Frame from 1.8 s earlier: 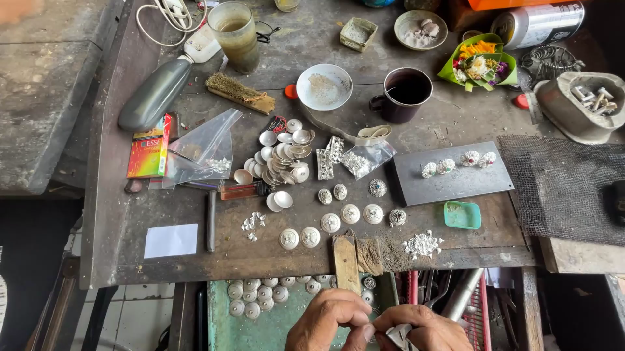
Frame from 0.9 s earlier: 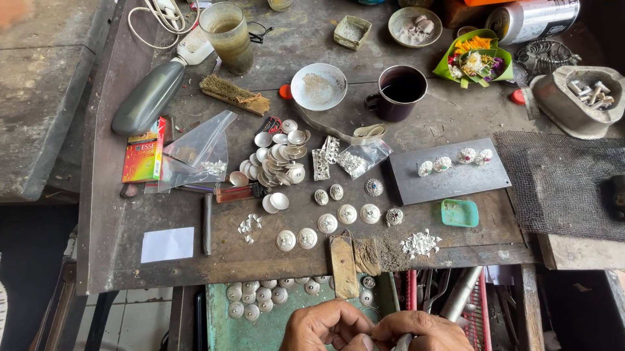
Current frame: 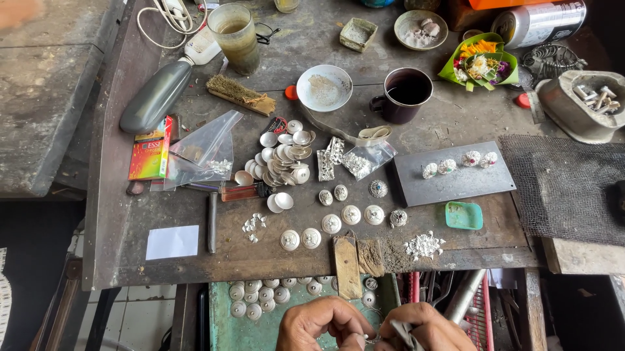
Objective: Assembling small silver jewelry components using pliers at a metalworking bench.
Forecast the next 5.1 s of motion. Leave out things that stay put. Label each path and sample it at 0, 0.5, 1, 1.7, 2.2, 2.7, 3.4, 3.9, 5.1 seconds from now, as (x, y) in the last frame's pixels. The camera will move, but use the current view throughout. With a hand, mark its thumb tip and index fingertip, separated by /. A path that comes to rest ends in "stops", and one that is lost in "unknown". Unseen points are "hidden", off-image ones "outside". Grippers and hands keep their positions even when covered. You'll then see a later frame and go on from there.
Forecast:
metal pliers with red handles: (407, 336) (368, 328) (358, 339) (360, 336) (367, 339) (387, 329) outside (427, 340) hidden
tiny silver leaf-shaped piece: (366, 337) (314, 313) (319, 309) (322, 308) (327, 308) (321, 333) (339, 333) (351, 334) hidden
left hand: (360, 334)/(360, 344) (310, 317)/(306, 322) (303, 313)/(293, 322) (304, 313)/(294, 319) (306, 313)/(296, 319) (314, 340)/(305, 342) (350, 339)/(356, 345) (345, 332)/(344, 338) (338, 340)/(338, 345)
right hand: (371, 324)/(383, 344) (359, 349)/outside outside outside/(350, 347) outside (368, 350)/(372, 350) (371, 350)/(376, 344) (373, 343)/(380, 338) unknown

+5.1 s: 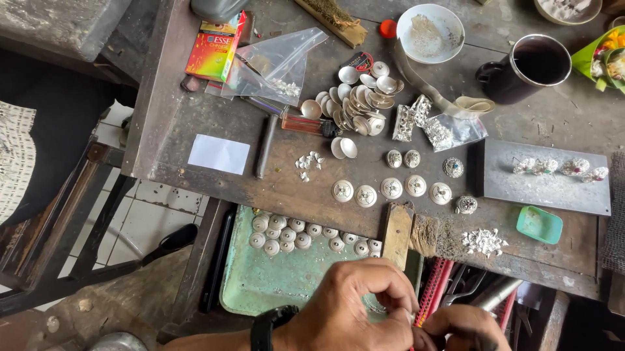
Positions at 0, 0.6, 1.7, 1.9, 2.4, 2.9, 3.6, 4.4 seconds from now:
metal pliers with red handles: hidden (408, 315) (410, 317) (412, 317) (464, 348) (481, 341) (429, 313) (404, 311)
tiny silver leaf-shaped piece: hidden (385, 274) (383, 275) (384, 276) (416, 324) (408, 307) (394, 281) (384, 270)
left hand: (399, 310)/(403, 316) (380, 271)/(374, 276) (378, 274)/(372, 277) (378, 275)/(373, 276) (406, 315)/(408, 322) (410, 315)/(419, 307) (390, 282)/(385, 286) (378, 271)/(371, 276)

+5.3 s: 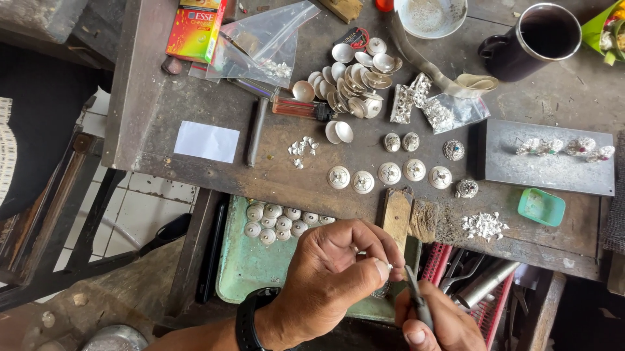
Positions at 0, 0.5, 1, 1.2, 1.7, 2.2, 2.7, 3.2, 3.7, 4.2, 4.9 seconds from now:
metal pliers with red handles: (421, 306) (483, 339) (472, 342) (480, 334) (411, 303) (408, 303) (408, 302) (455, 317) (505, 319) (509, 327) (553, 284)
tiny silver leaf-shaped piece: (390, 266) hidden hidden hidden (389, 264) (389, 262) (389, 263) (401, 280) (414, 296) (419, 304) hidden
left hand: (385, 271)/(380, 276) (416, 305)/(422, 308) (412, 306)/(421, 312) (414, 300)/(418, 307) (383, 263)/(380, 269) (382, 262)/(378, 267) (384, 261)/(376, 267) (395, 276)/(393, 284) (408, 292)/(424, 303) (412, 292)/(423, 310) (424, 298)/(436, 295)
right hand: (406, 323)/(401, 327) (425, 308)/(426, 316) (424, 307)/(437, 330) (416, 309)/(427, 312) (408, 325)/(403, 339) (402, 322)/(386, 321) (397, 318)/(390, 321) (422, 322)/(423, 332) (451, 321)/(465, 343) (450, 314)/(482, 350) (513, 262)/(527, 280)

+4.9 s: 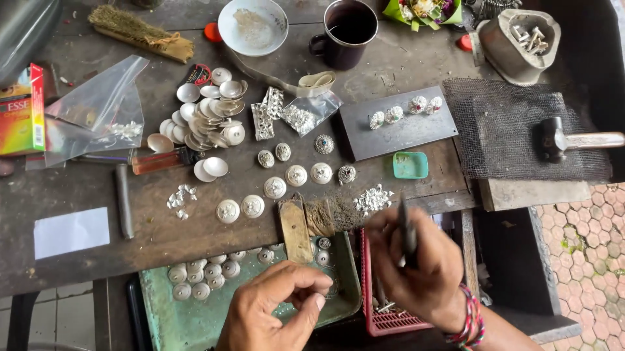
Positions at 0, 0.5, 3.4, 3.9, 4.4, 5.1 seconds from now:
metal pliers with red handles: (407, 239) (423, 191) hidden hidden hidden (381, 313)
left hand: (321, 296)/(327, 290) (327, 283)/(332, 275) (125, 240)/(123, 221) (149, 224)/(147, 217) (155, 222)/(146, 225) (311, 291)/(291, 279)
right hand: (374, 233)/(389, 244) (392, 191)/(398, 199) unknown

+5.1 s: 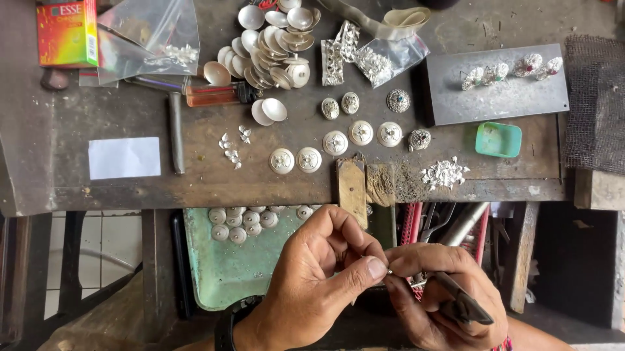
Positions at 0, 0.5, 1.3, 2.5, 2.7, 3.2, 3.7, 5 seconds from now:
metal pliers with red handles: (463, 304) (465, 260) (371, 270) (365, 275) (368, 275) (390, 275) (445, 310) (371, 276)
tiny silver leaf-shaped piece: (389, 271) (390, 262) (322, 242) (333, 240) (334, 241) (332, 263) (374, 282) (331, 247)
left hand: (380, 264)/(356, 247) (379, 268)/(382, 268) (320, 245)/(313, 251) (322, 244)/(311, 252) (322, 246)/(312, 252) (323, 262)/(317, 273) (365, 280)/(366, 287) (318, 253)/(309, 260)
right hand: (390, 277)/(429, 305) (397, 270)/(438, 293) (367, 295)/(350, 284) (353, 296)/(358, 296) (355, 295)/(360, 296) (370, 299)/(374, 297) (383, 286)/(411, 315) (363, 303)/(352, 289)

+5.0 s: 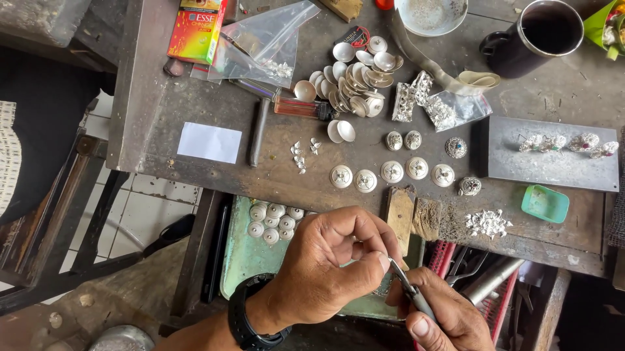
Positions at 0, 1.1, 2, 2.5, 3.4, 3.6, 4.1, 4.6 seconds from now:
metal pliers with red handles: (417, 297) (449, 307) (503, 319) (478, 309) (415, 299) (416, 299) (418, 302) (483, 332)
tiny silver leaf-shaped piece: (390, 260) (400, 268) (444, 301) (427, 290) (393, 259) (393, 259) (392, 262) (423, 295)
left hand: (386, 261)/(378, 264) (398, 267)/(389, 273) (439, 300)/(438, 297) (421, 286)/(420, 290) (389, 263)/(382, 267) (388, 264)/(382, 267) (388, 266)/(381, 269) (419, 295)/(414, 298)
right hand: (411, 318)/(391, 308) (413, 314)/(421, 314) (450, 308)/(479, 331) (441, 316)/(451, 331) (416, 319)/(390, 310) (417, 318)/(392, 311) (414, 321)/(405, 322) (424, 314)/(432, 312)

